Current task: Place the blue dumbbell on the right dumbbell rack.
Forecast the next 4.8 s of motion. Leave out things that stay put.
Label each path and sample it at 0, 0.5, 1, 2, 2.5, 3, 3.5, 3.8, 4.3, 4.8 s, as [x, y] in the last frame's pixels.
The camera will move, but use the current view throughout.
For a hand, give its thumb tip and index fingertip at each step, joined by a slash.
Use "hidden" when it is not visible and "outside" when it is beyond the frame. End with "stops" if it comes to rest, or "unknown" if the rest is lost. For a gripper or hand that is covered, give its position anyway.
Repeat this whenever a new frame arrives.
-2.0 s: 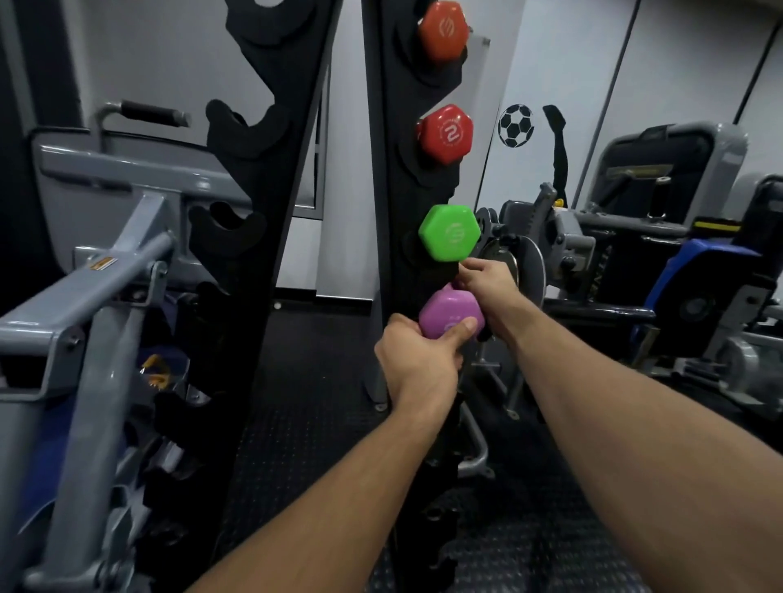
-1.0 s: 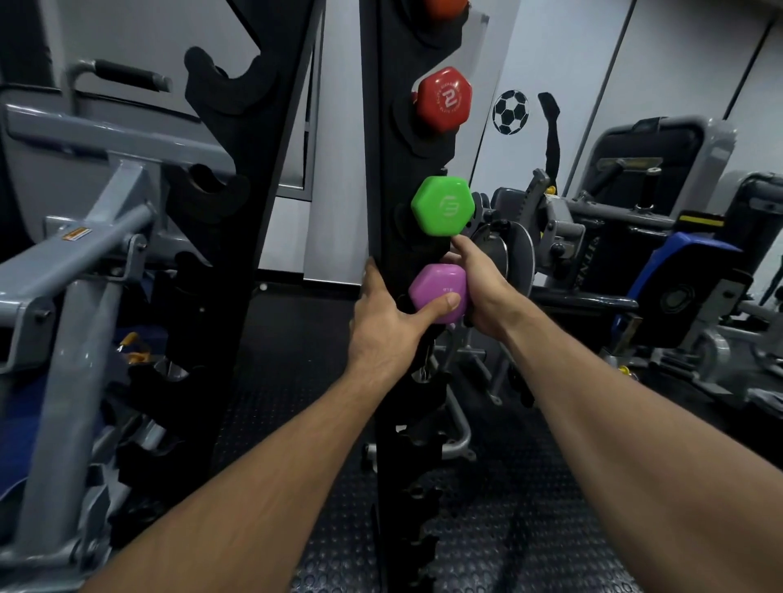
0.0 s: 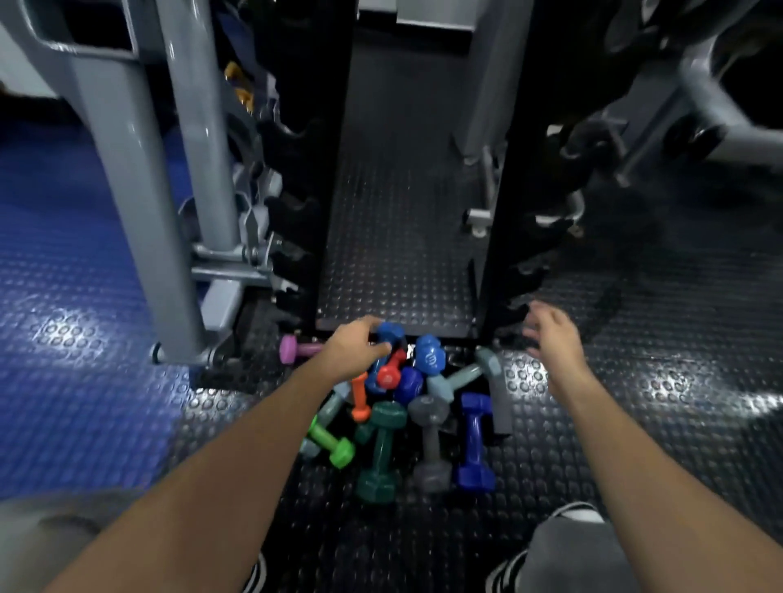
blue dumbbell: [429, 355] [429, 355] [429, 355] [424, 344] [438, 343] [456, 323] [494, 266] [583, 151] [662, 50] [619, 44]
left hand: [389, 347]/[379, 325] [359, 431]/[346, 414] [363, 370]/[357, 359] [386, 353]/[402, 321] [388, 354]/[403, 322] [436, 308]/[427, 299] [460, 269]/[463, 280] [562, 187]/[541, 174] [709, 84]/[626, 91] [673, 2]/[621, 44]
right hand: [532, 306]/[528, 304] [455, 397]/[463, 398] [423, 369]/[438, 347] [412, 364]/[423, 350] [436, 341]/[441, 334] [470, 314]/[468, 308] [532, 247]/[543, 208] [704, 53]/[718, 52] outside outside

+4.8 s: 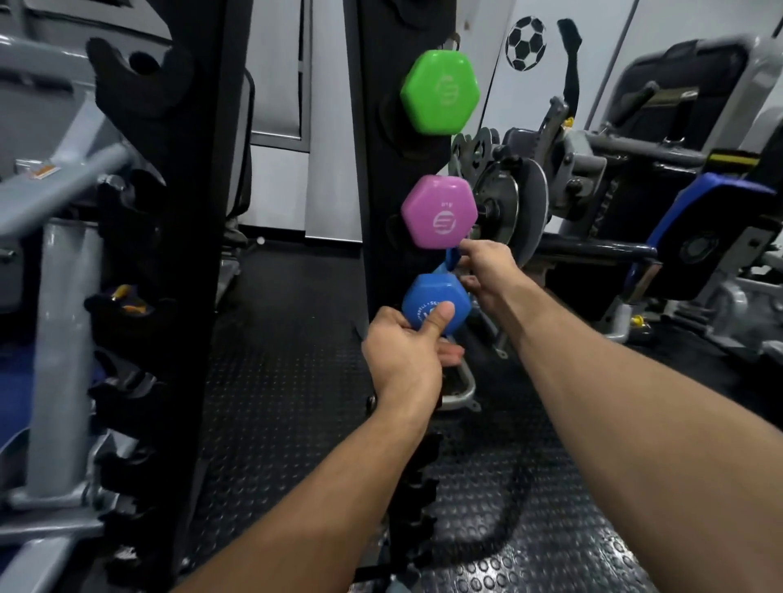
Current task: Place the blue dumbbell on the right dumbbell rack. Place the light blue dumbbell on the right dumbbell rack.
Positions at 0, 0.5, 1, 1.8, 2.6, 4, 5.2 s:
light blue dumbbell: outside outside outside outside outside [414, 545] [443, 376]
left hand: [445, 303]/[420, 325] [449, 312]/[378, 281] [446, 313]/[384, 268] outside/[316, 577] outside outside/[373, 541] [464, 371]/[439, 385]
right hand: [454, 247]/[453, 251] [431, 240]/[430, 253] [434, 238]/[427, 261] [443, 542]/[438, 547] outside [444, 517]/[457, 523] [447, 291]/[452, 307]

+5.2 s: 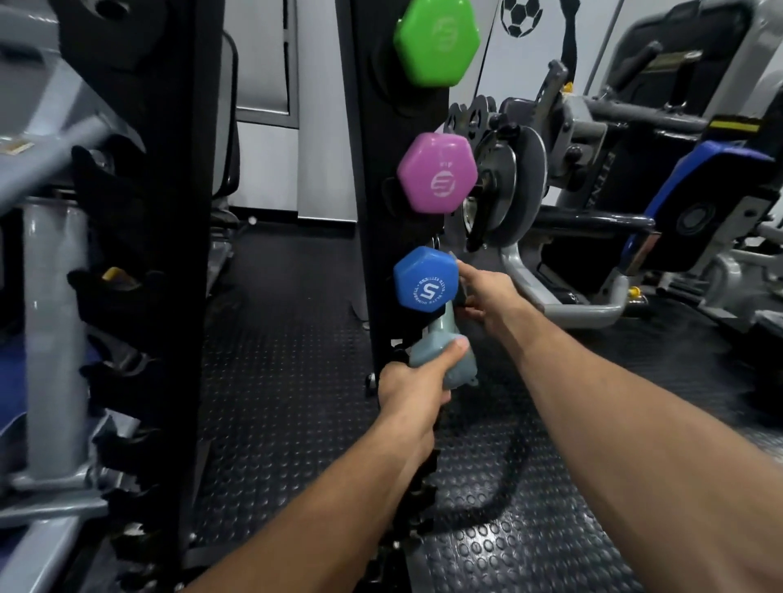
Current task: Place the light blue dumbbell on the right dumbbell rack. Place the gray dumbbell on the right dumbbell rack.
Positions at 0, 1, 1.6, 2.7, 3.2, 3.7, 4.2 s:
light blue dumbbell: [443, 347] [424, 361] stops
gray dumbbell: outside outside outside outside outside outside [401, 515]
left hand: [464, 341]/[439, 356] [412, 349]/[426, 371] [380, 456]/[365, 449] outside outside outside/[329, 590] [384, 544]/[364, 507]
right hand: [445, 263]/[450, 279] [438, 289]/[434, 292] [456, 403]/[444, 408] outside outside outside [459, 491]/[465, 472]

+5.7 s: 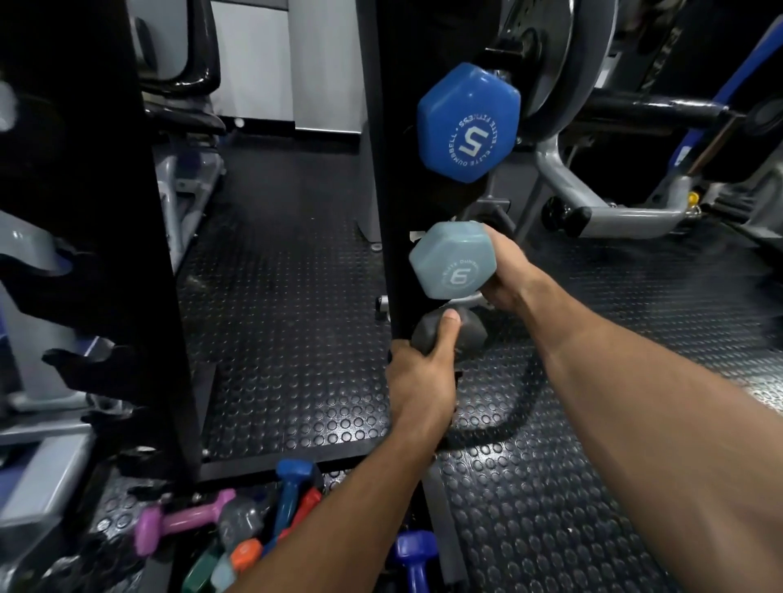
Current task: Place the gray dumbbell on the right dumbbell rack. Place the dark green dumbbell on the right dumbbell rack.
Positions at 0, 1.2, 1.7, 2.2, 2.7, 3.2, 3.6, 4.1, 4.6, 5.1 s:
gray dumbbell: [241, 520] [241, 520] [241, 520] [241, 520] [241, 520] [249, 508] [250, 513] [254, 524] [255, 526] [242, 538]
left hand: [455, 311]/[435, 348] outside/[307, 544] outside/[316, 550] outside/[312, 559] [294, 582]/[286, 541] [261, 517]/[242, 492] [259, 531]/[248, 501] [263, 541]/[246, 512] [262, 539]/[247, 505] outside/[229, 517]
right hand: [465, 227]/[458, 245] [424, 548]/[425, 553] outside/[424, 589] outside/[411, 585] [339, 575]/[353, 542] [348, 567]/[362, 534] [335, 581]/[350, 547] [299, 563]/[327, 510] [289, 566]/[328, 514] [286, 566]/[324, 520]

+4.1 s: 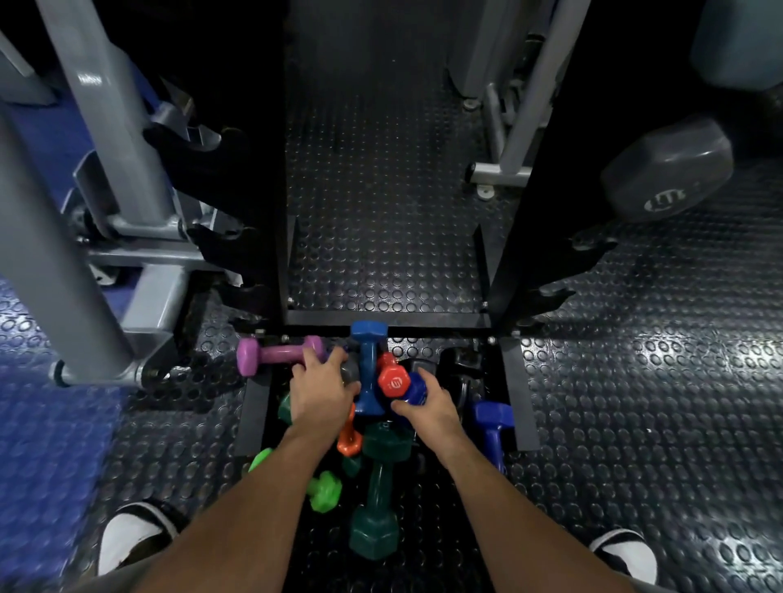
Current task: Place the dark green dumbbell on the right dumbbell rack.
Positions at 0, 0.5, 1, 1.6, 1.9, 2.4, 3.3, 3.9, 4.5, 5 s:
dark green dumbbell: [380, 490] [380, 490] [380, 490] [380, 490] [379, 494] [398, 518] [599, 366] [688, 241] [624, 240] [596, 251]
left hand: [358, 383]/[340, 356] [356, 382]/[339, 350] [329, 432]/[327, 357] [305, 436]/[285, 395] [307, 439]/[292, 397] [330, 443]/[308, 412] [560, 446]/[513, 376] [686, 302]/[658, 298] [671, 231]/[618, 265] [634, 235]/[603, 274]
right hand: [391, 407]/[415, 368] [380, 408]/[413, 372] [379, 407]/[410, 376] [352, 451]/[418, 409] [351, 457]/[418, 410] [383, 504]/[424, 470] [636, 298]/[626, 321] [728, 190]/[705, 184] [641, 137]/[633, 135] [630, 137]/[620, 151]

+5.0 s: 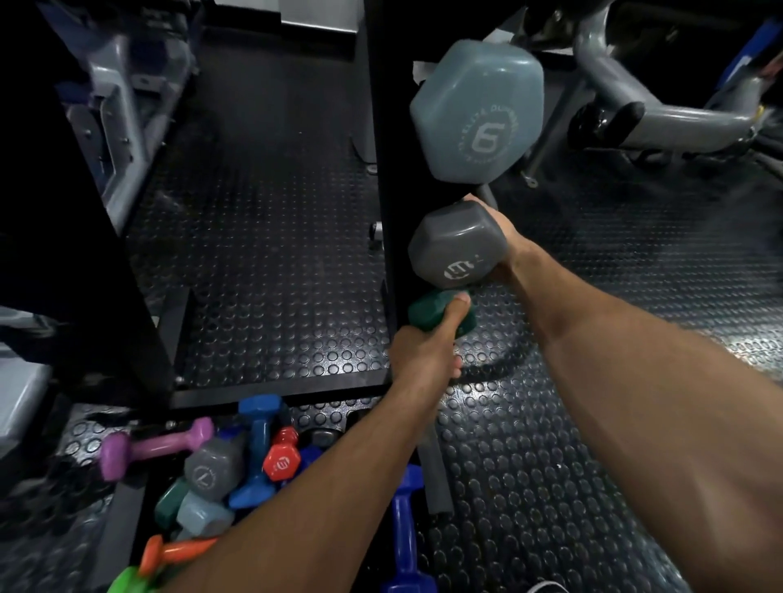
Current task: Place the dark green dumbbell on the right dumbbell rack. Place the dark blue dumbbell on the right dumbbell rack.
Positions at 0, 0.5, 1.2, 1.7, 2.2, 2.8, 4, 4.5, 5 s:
dark blue dumbbell: [406, 532] [406, 532] [406, 532] [405, 536] [423, 527] [469, 397] [456, 342] [432, 356] [435, 358]
left hand: [464, 295]/[454, 331] [449, 361]/[419, 348] [397, 476]/[375, 439] [411, 496]/[401, 457] [415, 481]/[402, 461] [432, 407]/[407, 395] [481, 342]/[458, 356] [459, 348]/[450, 363] [370, 437]/[354, 413]
right hand: [465, 205]/[456, 218] [497, 236]/[465, 254] [443, 503]/[441, 506] [396, 556]/[418, 580] [410, 578]/[439, 566] [503, 366]/[520, 356] [494, 247]/[471, 266] [469, 257]/[439, 283] [474, 421]/[467, 424]

